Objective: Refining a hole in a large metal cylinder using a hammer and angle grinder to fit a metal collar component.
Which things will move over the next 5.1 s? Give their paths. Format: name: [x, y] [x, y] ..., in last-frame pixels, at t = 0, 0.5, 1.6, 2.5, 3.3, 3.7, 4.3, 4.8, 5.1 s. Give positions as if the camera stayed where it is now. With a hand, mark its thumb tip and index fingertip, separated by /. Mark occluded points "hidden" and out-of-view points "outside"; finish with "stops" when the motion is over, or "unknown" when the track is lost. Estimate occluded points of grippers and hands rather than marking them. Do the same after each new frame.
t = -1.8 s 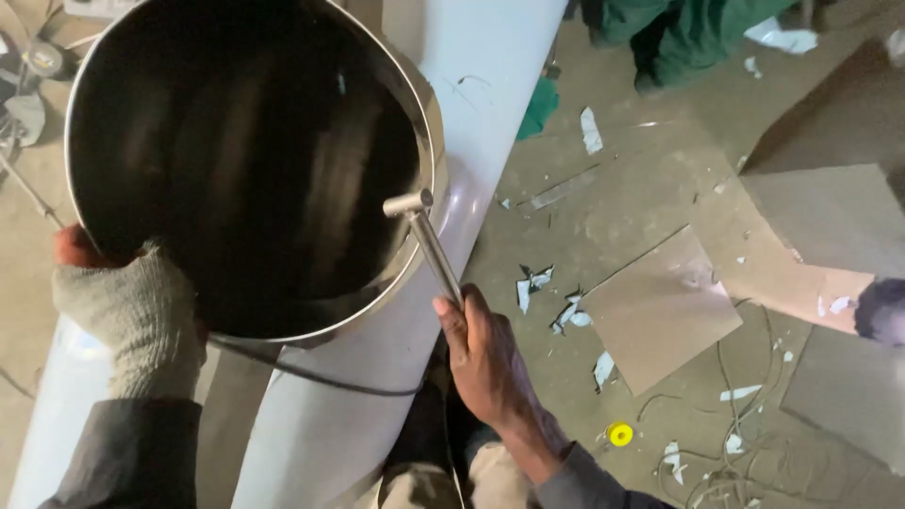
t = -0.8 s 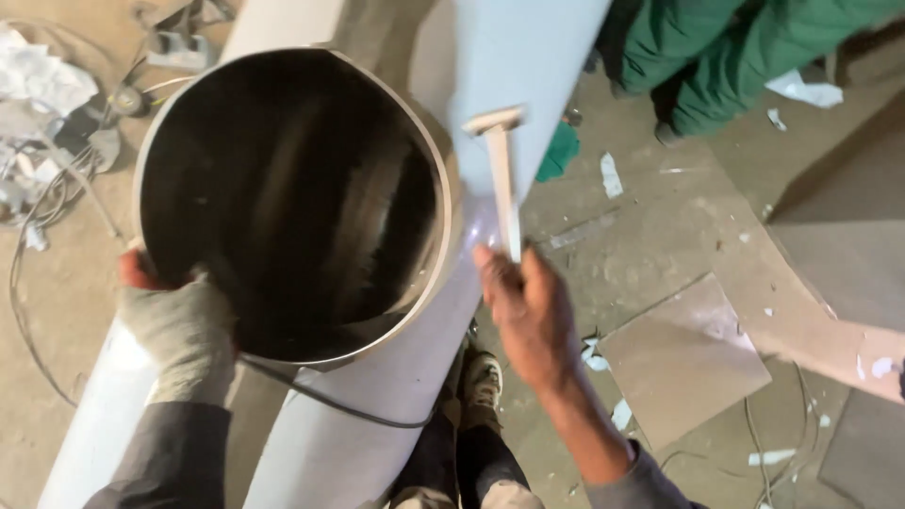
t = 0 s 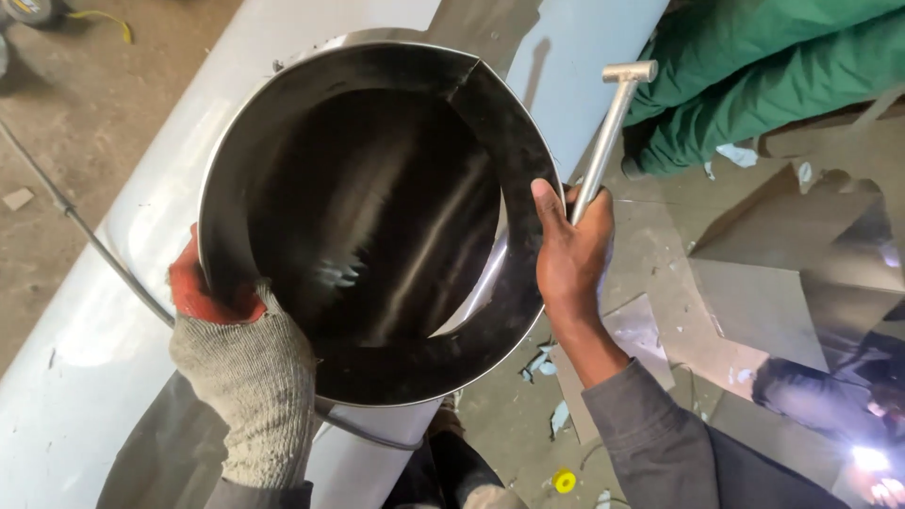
steel collar ring: [379, 222] [374, 217] [410, 213] [372, 265] [395, 215] [372, 259] [370, 248] [370, 249] [384, 259]
small steel hammer: [605, 141] [594, 136] [609, 151] [546, 212] [547, 166] [557, 162] [586, 176] [575, 154] [571, 159]
left hand: [259, 268]/[202, 227] [246, 262]/[211, 224] [325, 299]/[235, 267] outside [444, 443]/[415, 378] [474, 467]/[451, 460] [481, 352]/[470, 377] [480, 337]/[466, 364] [483, 437]/[470, 391]
right hand: [543, 185]/[566, 209] [533, 177]/[555, 201] [558, 202]/[588, 230] [529, 199]/[546, 221] [503, 205]/[541, 209] [512, 211]/[533, 218] [535, 224]/[550, 232] [524, 215]/[543, 224] [520, 207]/[543, 231]

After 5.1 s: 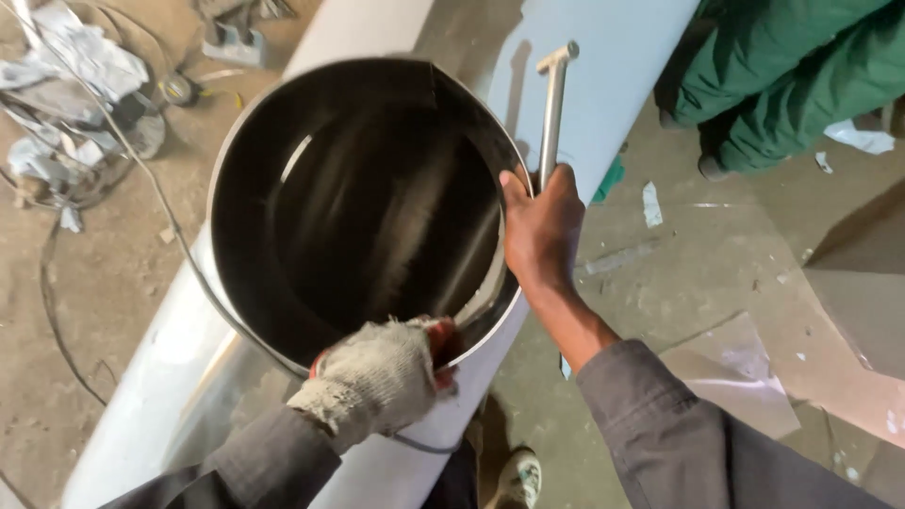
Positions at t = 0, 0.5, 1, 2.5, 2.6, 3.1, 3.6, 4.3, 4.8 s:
steel collar ring: [371, 221] [364, 212] [357, 223] [366, 222] [350, 223] [411, 190] [457, 216] [482, 242] [467, 234]
small steel hammer: [552, 119] [544, 111] [536, 120] [306, 42] [430, 63] [619, 227] [580, 240] [592, 270] [555, 249]
left hand: [453, 383]/[454, 347] [295, 118]/[294, 125] [312, 65]/[302, 69] [233, 177]/[239, 156] [238, 179]/[240, 154] [401, 181]/[391, 153] [562, 287]/[556, 277] [509, 307]/[511, 291] [537, 296]/[541, 286]
right hand: [508, 173]/[533, 195] [503, 174]/[525, 185] [494, 170]/[521, 184] [325, 107]/[359, 152] [417, 146]/[435, 180] [582, 274]/[596, 284] [556, 294]/[560, 281] [573, 314]/[578, 316] [550, 296]/[552, 304]

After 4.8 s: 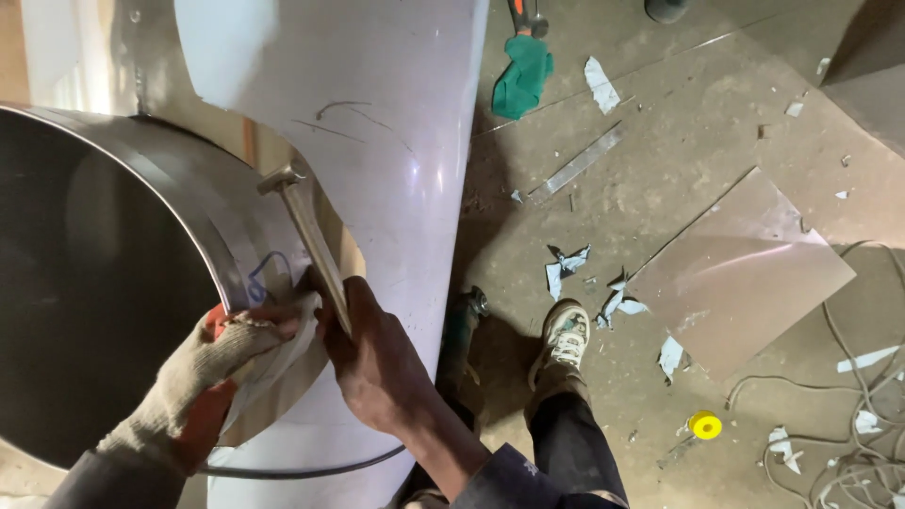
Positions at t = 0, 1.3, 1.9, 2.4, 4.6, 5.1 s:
steel collar ring: [141, 294] outside [602, 310] [709, 283] [673, 283] [673, 283]
small steel hammer: [314, 250] [181, 186] [847, 387] hidden hidden hidden
angle grinder: [460, 342] hidden hidden hidden [343, 458] [361, 420]
left hand: [288, 327]/[317, 301] [255, 332]/[270, 293] [338, 499]/[356, 487] [475, 366]/[496, 325] unknown
right hand: [323, 314]/[334, 320] [161, 285]/[213, 260] [719, 485]/[725, 455] [710, 370]/[710, 366] [317, 412]/[282, 419] [326, 363]/[290, 382]

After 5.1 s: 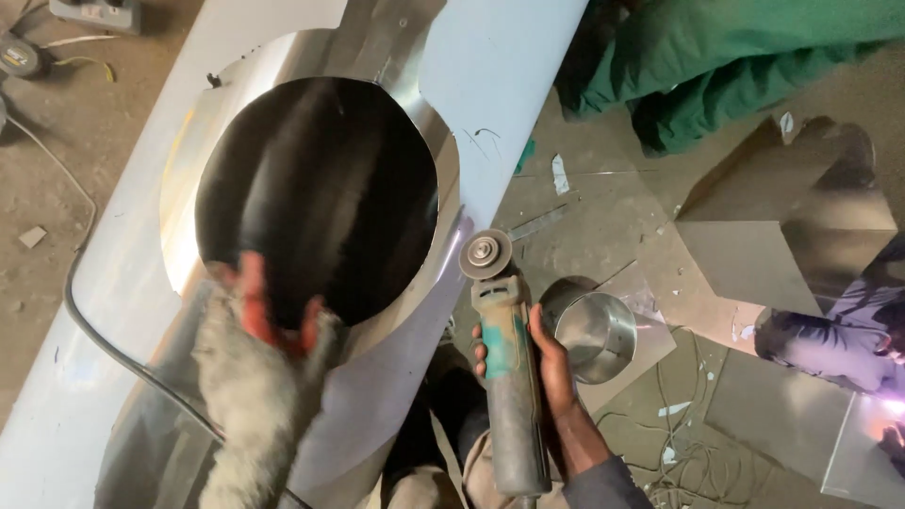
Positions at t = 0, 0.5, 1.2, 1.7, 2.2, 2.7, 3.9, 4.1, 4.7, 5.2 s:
angle grinder: [506, 362] [497, 364] [493, 358] [493, 352] [498, 339] [500, 339] [505, 333] stops
left hand: [328, 321]/[256, 271] [284, 272]/[171, 224] [286, 266]/[178, 218] [293, 255]/[178, 215] [289, 265]/[178, 216] [290, 265]/[183, 215] [290, 267]/[180, 217] [288, 266]/[181, 214] [291, 258]/[181, 215] [282, 275]/[180, 210]
right hand: [537, 308]/[479, 323] [515, 303]/[464, 339] [503, 297]/[458, 335] [504, 289]/[458, 325] [507, 279]/[463, 312] [509, 280]/[465, 315] [513, 272]/[473, 306] stops

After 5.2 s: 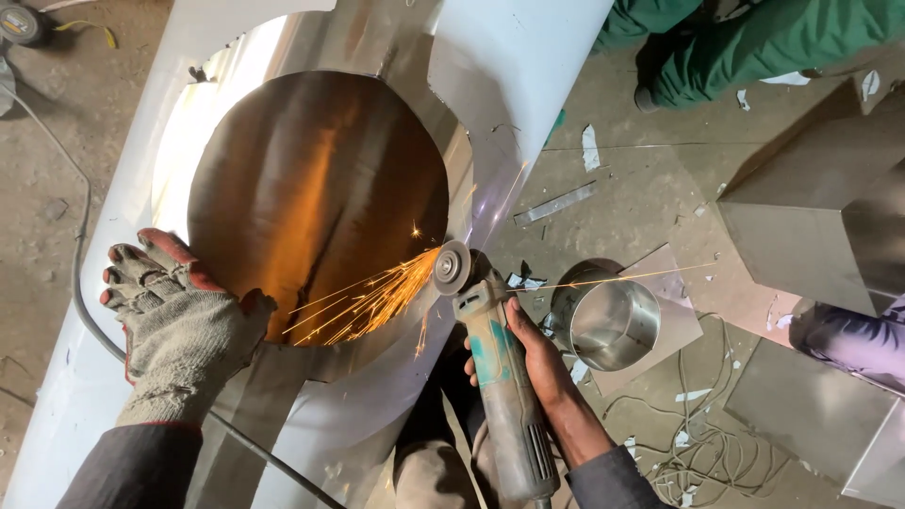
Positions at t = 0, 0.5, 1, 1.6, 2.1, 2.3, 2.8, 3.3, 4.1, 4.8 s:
angle grinder: [499, 365] [502, 362] [507, 358] [509, 351] [510, 348] [510, 346] [511, 342] [506, 337] [510, 331] [516, 322]
left hand: [259, 300]/[140, 232] [261, 300]/[144, 235] [257, 302]/[146, 236] [259, 296]/[141, 234] [259, 292]/[140, 237] [254, 292]/[134, 234] [254, 298]/[134, 236] [245, 296]/[131, 236] [203, 288]/[137, 238] [234, 302]/[127, 241]
right hand: [514, 300]/[467, 328] [516, 294]/[473, 327] [519, 291]/[473, 318] [519, 283]/[478, 310] [519, 279]/[477, 324] [518, 276]/[475, 311] [519, 275]/[479, 306] [515, 267]/[477, 312] [515, 259]/[478, 302] [504, 257]/[494, 261]

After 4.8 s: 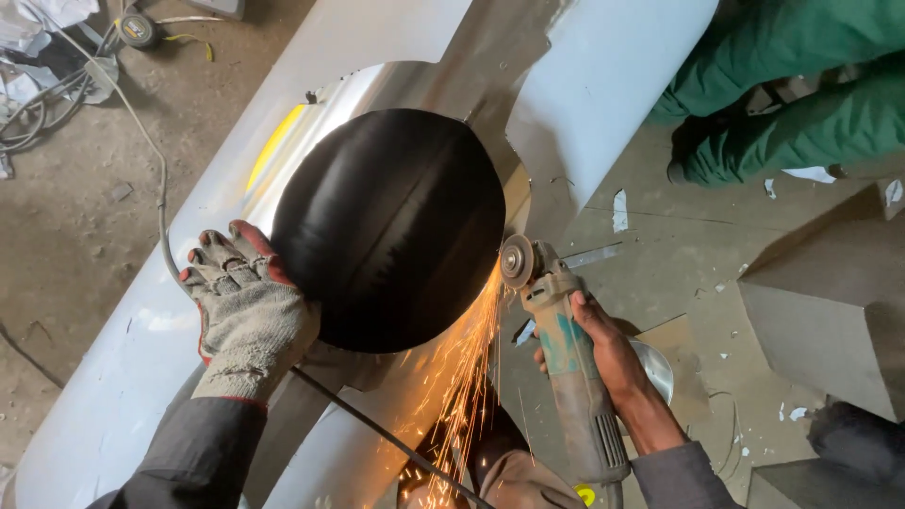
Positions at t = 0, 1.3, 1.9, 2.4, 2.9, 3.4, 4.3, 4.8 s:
angle grinder: [567, 358] [572, 341] [573, 335] [575, 331] [569, 331] [576, 321] [579, 308] [578, 305]
left hand: [308, 299]/[234, 230] [308, 288]/[227, 230] [278, 274]/[225, 233] [262, 269]/[224, 232] [256, 267]/[219, 233] [264, 275]/[217, 234] [266, 272]/[219, 236] [286, 280]/[217, 239]
right hand: [566, 296]/[549, 298] [573, 285]/[558, 276] [574, 276]/[553, 273] [573, 271]/[555, 264] [553, 270]/[541, 261] [573, 259]/[555, 263] [570, 247]/[556, 240] [563, 246]/[550, 235]

